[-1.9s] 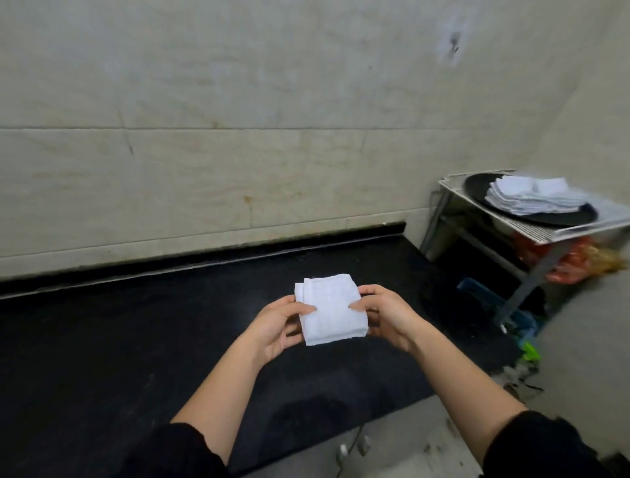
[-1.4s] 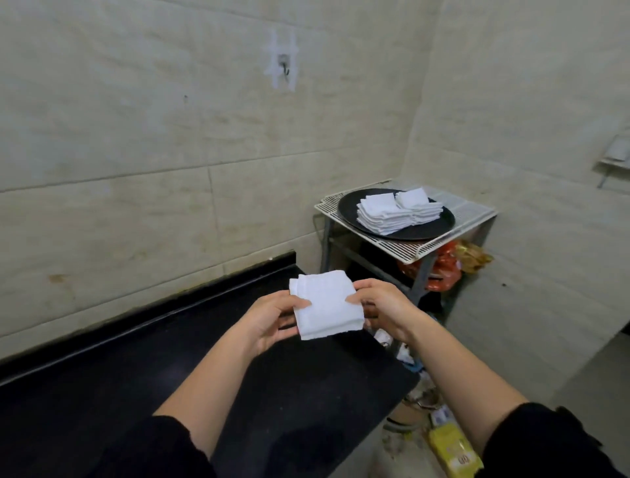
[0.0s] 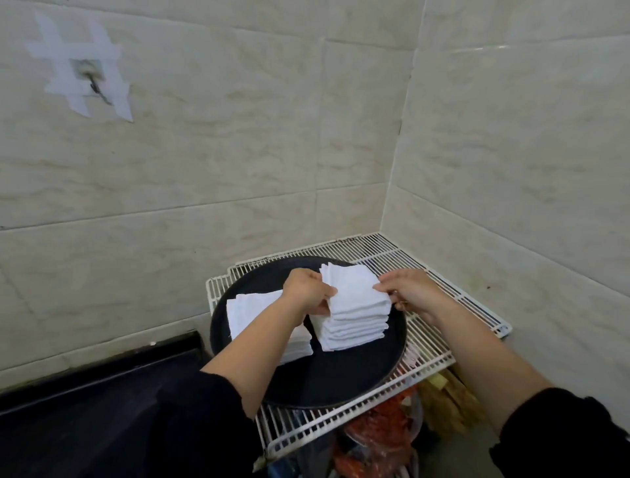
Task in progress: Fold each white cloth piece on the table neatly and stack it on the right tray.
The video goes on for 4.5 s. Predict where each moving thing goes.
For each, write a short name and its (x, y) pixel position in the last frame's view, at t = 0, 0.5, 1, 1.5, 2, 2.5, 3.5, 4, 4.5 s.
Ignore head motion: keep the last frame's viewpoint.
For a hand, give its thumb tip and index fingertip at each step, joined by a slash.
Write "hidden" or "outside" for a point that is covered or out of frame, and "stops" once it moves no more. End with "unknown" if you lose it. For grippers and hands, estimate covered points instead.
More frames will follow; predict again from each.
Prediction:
left hand: (334, 294)/(328, 284) (324, 301)/(313, 282) (250, 280)/(256, 263) outside unknown
right hand: (375, 290)/(378, 283) (363, 302)/(366, 294) (305, 276)/(301, 261) (17, 408)/(19, 383) unknown

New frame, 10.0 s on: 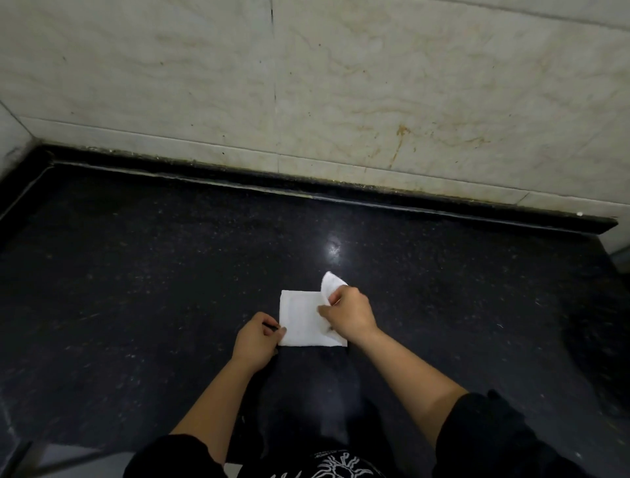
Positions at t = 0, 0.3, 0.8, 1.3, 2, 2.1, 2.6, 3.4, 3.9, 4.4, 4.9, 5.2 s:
white cloth: (315, 315) (307, 314) (307, 317) (307, 317) (329, 285) (346, 276) (566, 291) outside outside outside outside outside
left hand: (283, 328)/(277, 327) (282, 329)/(275, 327) (283, 314)/(275, 328) (281, 333)/(276, 328) (319, 291)/(325, 298) (338, 283)/(346, 285) (540, 288)/(535, 277) outside outside outside outside outside
right hand: (323, 308)/(333, 310) (299, 317)/(301, 315) (323, 302)/(318, 310) (320, 317)/(326, 319) (338, 284)/(335, 269) (360, 274)/(355, 259) (615, 303)/(600, 281) outside outside outside outside outside

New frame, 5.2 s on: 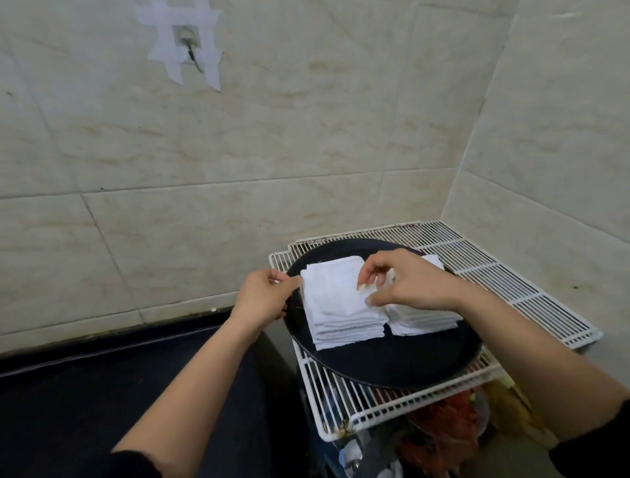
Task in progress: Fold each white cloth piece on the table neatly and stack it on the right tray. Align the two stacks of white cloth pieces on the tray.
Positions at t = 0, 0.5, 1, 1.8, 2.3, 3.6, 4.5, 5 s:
white cloth: (431, 266) (431, 266) (431, 266) (431, 266) (431, 266) (431, 266) (431, 266) (423, 278)
left hand: (302, 275)/(294, 288) (324, 275)/(314, 312) (331, 278)/(320, 288) (326, 296)/(301, 281) (334, 303)/(322, 264) (352, 264)/(337, 276) (415, 243)/(380, 243) (399, 272)/(374, 270)
right hand: (368, 302)/(361, 288) (370, 287)/(368, 285) (376, 306)/(375, 292) (348, 299)/(343, 268) (354, 295)/(347, 267) (369, 347)/(362, 354) (462, 242)/(451, 248) (443, 262)/(418, 269)

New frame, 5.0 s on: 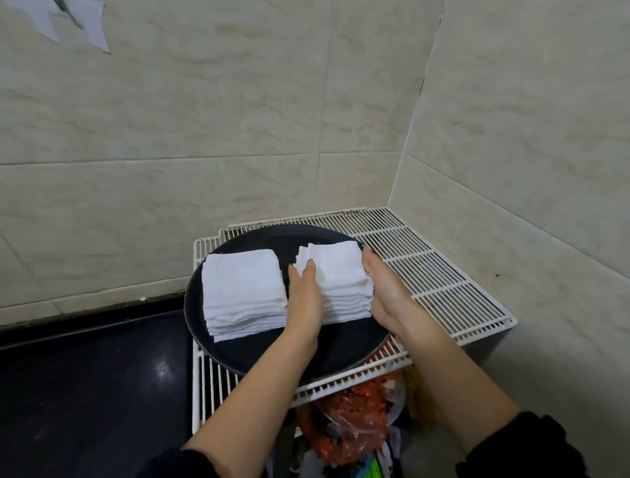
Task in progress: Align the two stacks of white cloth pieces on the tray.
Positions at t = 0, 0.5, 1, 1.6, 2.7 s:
left hand: (307, 259)/(290, 257) (306, 275)/(288, 252) (305, 255)/(326, 254) (314, 275)/(297, 250) (328, 275)/(313, 244)
right hand: (360, 249)/(338, 256) (369, 244)/(367, 228) (321, 284)/(320, 282) (348, 258)/(337, 261) (344, 272)/(337, 246)

